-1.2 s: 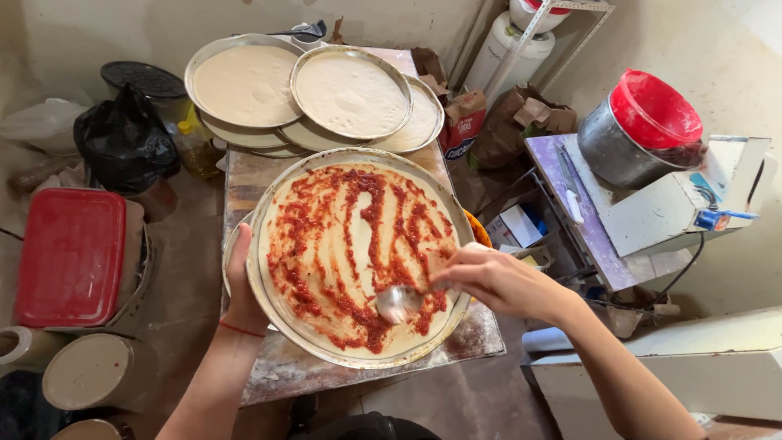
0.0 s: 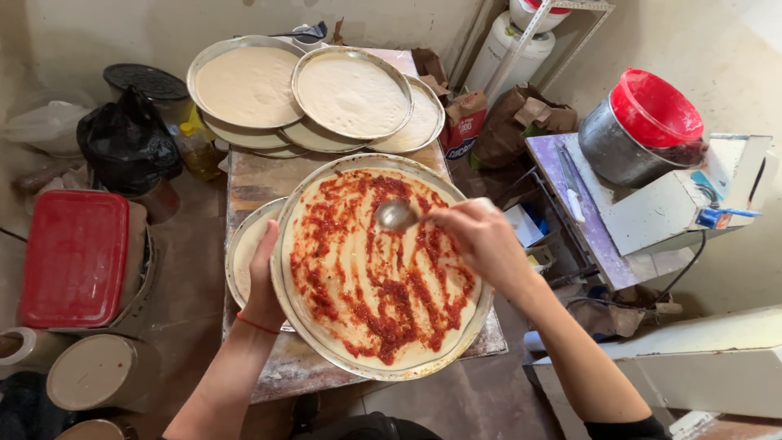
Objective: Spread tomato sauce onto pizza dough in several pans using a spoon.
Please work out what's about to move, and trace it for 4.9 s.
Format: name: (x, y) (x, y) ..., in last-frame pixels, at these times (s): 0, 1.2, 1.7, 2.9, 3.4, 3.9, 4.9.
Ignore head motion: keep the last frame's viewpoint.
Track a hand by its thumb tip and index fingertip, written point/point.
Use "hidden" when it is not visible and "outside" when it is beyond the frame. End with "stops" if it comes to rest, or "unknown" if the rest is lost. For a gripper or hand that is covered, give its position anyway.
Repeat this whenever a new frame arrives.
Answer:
round metal pan with sauced pizza dough: (382, 265) (383, 266) (376, 260) (358, 235) (360, 237) (330, 238) (339, 244)
metal spoon: (413, 216) (398, 259) (415, 271) (436, 267) (458, 269) (473, 232) (394, 201)
left hand: (271, 223)/(317, 215) (274, 220)/(322, 215) (265, 218)/(316, 210) (296, 245)/(325, 235) (310, 277)/(326, 257) (272, 302)/(283, 269) (268, 313)/(284, 275)
right hand: (441, 236)/(426, 224) (436, 251)/(418, 240) (453, 268)/(435, 256) (470, 286)/(456, 270) (470, 275)/(457, 260) (494, 261)/(487, 242) (429, 209)/(417, 198)

